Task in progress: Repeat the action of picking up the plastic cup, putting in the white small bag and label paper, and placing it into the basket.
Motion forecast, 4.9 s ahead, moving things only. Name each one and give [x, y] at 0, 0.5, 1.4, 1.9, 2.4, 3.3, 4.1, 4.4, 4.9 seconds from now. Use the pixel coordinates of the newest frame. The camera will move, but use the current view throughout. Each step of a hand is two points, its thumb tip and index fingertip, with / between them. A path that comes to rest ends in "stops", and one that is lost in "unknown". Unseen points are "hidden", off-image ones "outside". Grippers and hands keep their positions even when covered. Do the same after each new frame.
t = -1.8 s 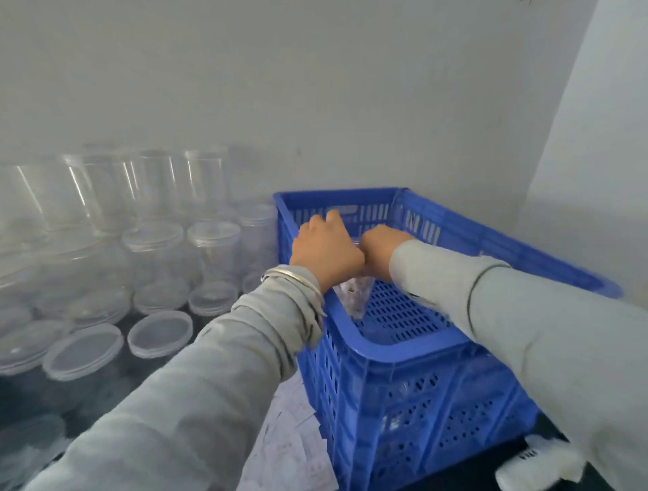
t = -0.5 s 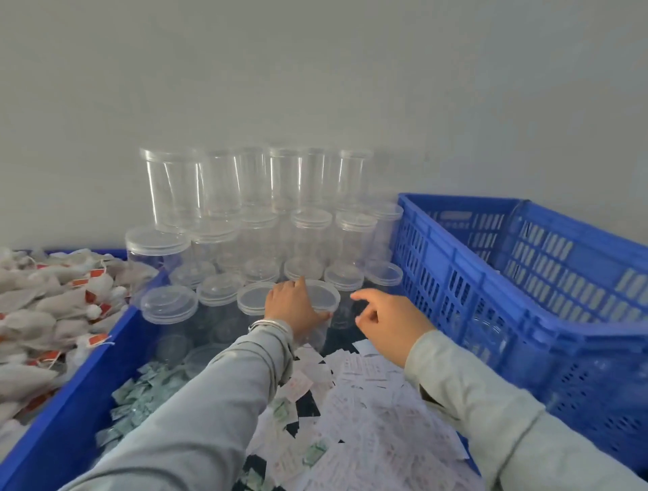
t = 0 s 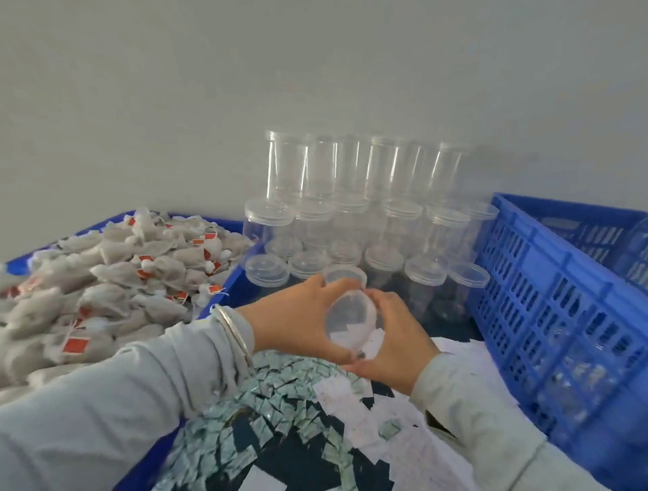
clear plastic jar: [358, 326] [317, 389] [407, 364] [383, 383] [350, 374] [224, 377] [242, 363] [239, 362] [234, 368]
clear round screw lid: [350, 319] [294, 383] [308, 365] [303, 304] [312, 334] stops
white tea bag with red tag: hidden hidden hidden hidden hidden hidden [240, 333] [231, 382] [226, 390]
left hand: [358, 364]/[368, 283] [322, 402]/[293, 357] [306, 338]/[317, 404] [280, 325]/[260, 295] [235, 277]/[236, 259] [162, 287]/[155, 293] [246, 317]/[244, 313] [178, 269]/[184, 271] [166, 298]/[169, 259]
right hand: [337, 368]/[352, 294] [302, 422]/[320, 351] [388, 393]/[431, 345] [355, 414]/[406, 364] [318, 407]/[370, 347] [191, 434]/[239, 354] [208, 407]/[266, 344] [210, 411]/[265, 349] [206, 419]/[263, 353]

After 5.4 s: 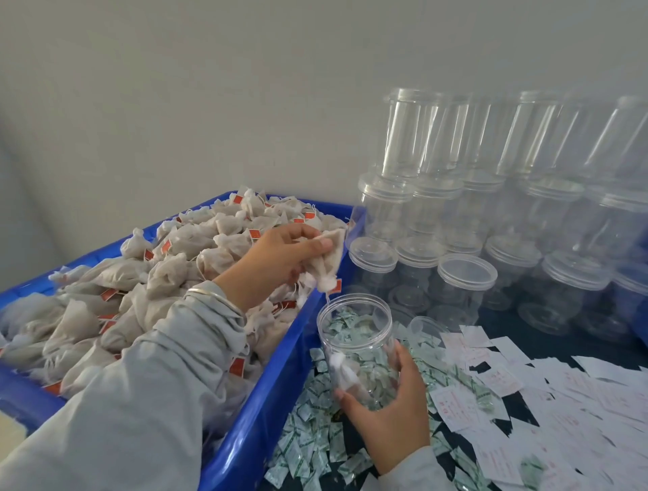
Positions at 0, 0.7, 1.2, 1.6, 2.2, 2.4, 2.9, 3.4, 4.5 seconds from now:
white tea bag with red tag: [326, 258] [374, 385] [373, 385] [373, 384] [377, 385] [379, 390] stops
white tea bag with red tag: hidden hidden hidden [295, 243] [363, 331] [360, 368] [359, 368] [358, 368] [354, 378]
white tea bag with red tag: hidden hidden hidden hidden hidden hidden hidden [301, 261] [353, 340]
left hand: [334, 242]/[329, 244] [304, 270]/[315, 246] [288, 279]/[298, 239] [310, 252]/[285, 255] [358, 277]/[363, 268] [329, 239]/[331, 240] [308, 289]/[319, 253] [302, 257]/[291, 269] [294, 258]/[302, 243]
right hand: [326, 401]/[388, 340] [330, 408]/[383, 341] [327, 405]/[376, 338] [329, 406]/[380, 337] [328, 402]/[379, 338] [327, 403]/[378, 344] [325, 404]/[377, 349] [326, 406]/[380, 343] [325, 404]/[375, 341]

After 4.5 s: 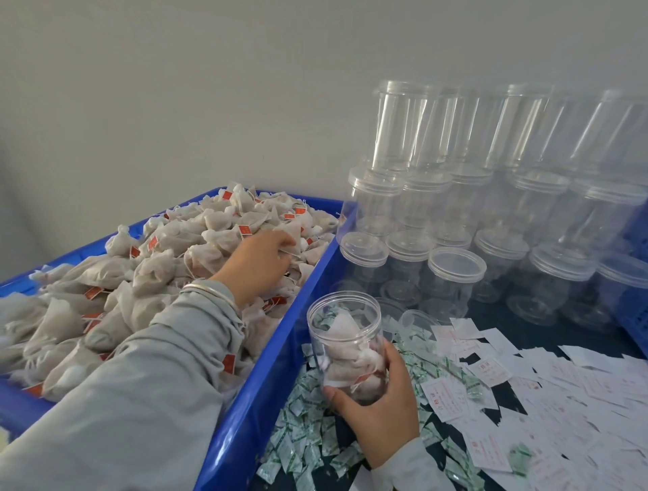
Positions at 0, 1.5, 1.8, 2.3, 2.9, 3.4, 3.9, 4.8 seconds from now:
clear plastic jar: [348, 348] [347, 348] [350, 350] [349, 350] [390, 332] [370, 302] [373, 302] [418, 336]
white tea bag with red tag: hidden [323, 257] [349, 298] [334, 325] [393, 311] [370, 279] [373, 283] [419, 310]
left hand: [284, 253]/[293, 238] [315, 229]/[323, 225] [341, 269]/[363, 266] [353, 291]/[346, 291] [401, 352]/[401, 273] [396, 311]/[373, 256] [398, 316]/[374, 254] [455, 359]/[416, 275]
right hand: [317, 398]/[366, 335] [316, 399]/[367, 336] [316, 399]/[368, 334] [320, 399]/[372, 333] [346, 368]/[398, 321] [373, 381]/[371, 352] [414, 358]/[410, 344] [520, 364]/[503, 353]

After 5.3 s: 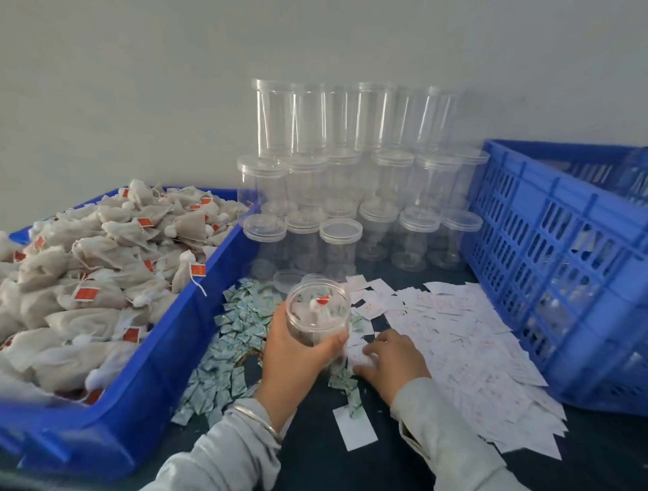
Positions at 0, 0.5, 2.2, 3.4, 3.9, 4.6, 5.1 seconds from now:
clear plastic jar: [318, 317] [326, 318] outside hidden hidden hidden hidden
clear plastic jar: [340, 256] [340, 256] [340, 256] [340, 256] [342, 260] [345, 266] [306, 307]
clear round screw lid: [340, 230] [340, 230] [340, 230] [340, 230] [343, 233] [348, 237] [287, 282]
small green desiccant packet: hidden [314, 342] outside hidden hidden hidden hidden
white paper label: [359, 350] [376, 287] outside hidden hidden hidden hidden
left hand: [348, 338]/[313, 305] [357, 353]/[304, 303] outside [614, 203]/[580, 186] [443, 182]/[451, 175] [275, 268]/[278, 258] [289, 309]/[288, 241]
right hand: [351, 361]/[360, 347] [380, 288]/[378, 290] outside [609, 222]/[595, 219] [455, 193]/[449, 190] [316, 254]/[351, 241] [268, 342]/[295, 263]

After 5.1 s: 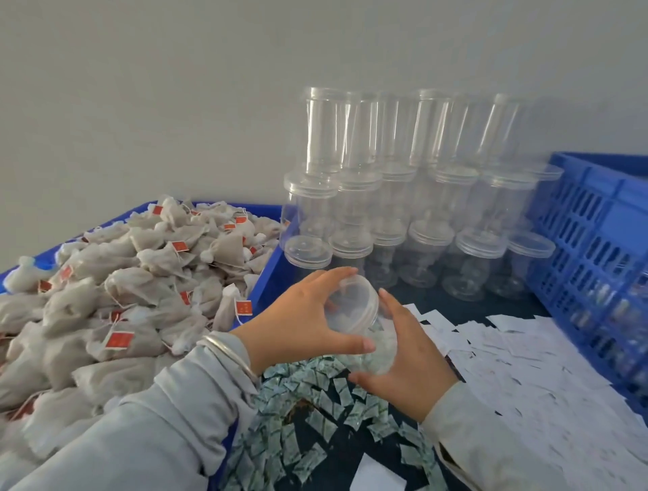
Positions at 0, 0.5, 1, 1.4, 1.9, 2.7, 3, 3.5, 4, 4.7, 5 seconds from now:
clear plastic jar: [369, 332] [407, 336] [427, 340] [434, 339] [427, 340] [437, 329] [431, 328] [409, 330] [335, 348] [330, 357] [332, 355]
clear round screw lid: [351, 305] [375, 312] [369, 338] [380, 346] [379, 342] [353, 303] [374, 320] [394, 313] [414, 306] stops
white tea bag with red tag: [228, 308] [228, 308] [228, 308] [228, 308] [228, 308] [228, 308] [228, 308] [228, 308] [226, 302] [298, 330] [322, 379]
left hand: [376, 344]/[364, 262] [414, 316]/[366, 290] [382, 295]/[364, 359] [379, 296]/[385, 386] [367, 298]/[365, 379] [356, 281]/[341, 295] [331, 310]/[341, 301] [220, 235]/[235, 228] [236, 283]/[216, 296] [301, 313]/[307, 298] [168, 225]/[167, 211]
right hand: [342, 378]/[370, 286] [386, 364]/[418, 307] [416, 356]/[419, 314] [427, 346]/[431, 312] [412, 368]/[434, 313] [418, 363]/[465, 313] [406, 360]/[459, 312] [373, 370]/[436, 308] [302, 399]/[356, 324] [302, 414]/[348, 330] [306, 412]/[356, 328]

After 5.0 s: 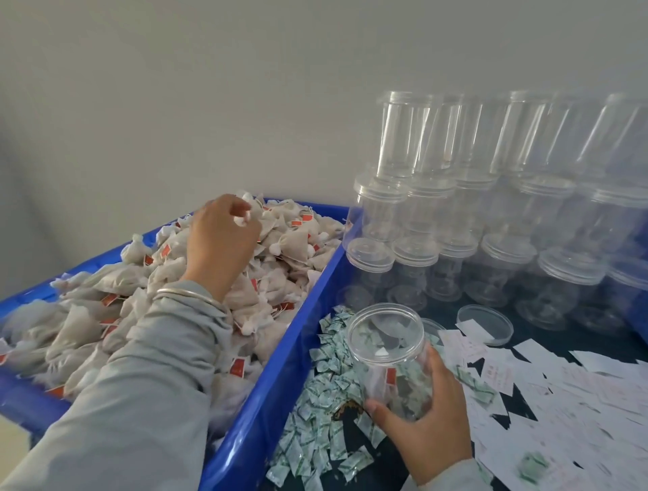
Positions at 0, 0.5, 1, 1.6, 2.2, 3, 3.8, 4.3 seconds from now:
clear plastic jar: [392, 361] [393, 363] [387, 365] [390, 362] [379, 369] [389, 362] [393, 362] [387, 365]
white tea bag with red tag: [381, 383] [382, 383] [379, 386] [381, 385] [371, 392] [379, 385] [377, 382] [372, 384]
white tea bag with red tag: hidden [252, 213] [384, 332] [407, 390] [399, 399] [406, 391] [406, 394] [401, 397]
white tea bag with red tag: hidden hidden hidden hidden hidden [347, 255] [402, 360] [399, 363]
left hand: [249, 217]/[249, 204] [236, 217]/[241, 226] [376, 320]/[381, 318] [282, 239]/[294, 225] [280, 255]/[289, 236] [328, 244]/[340, 242] [316, 234]/[327, 224] [282, 291]/[270, 273]
right hand: [358, 413]/[418, 338] [355, 414]/[420, 339] [357, 414]/[411, 345] [359, 415]/[412, 342] [349, 425]/[407, 346] [362, 407]/[413, 343] [366, 407]/[415, 351] [364, 411]/[408, 357]

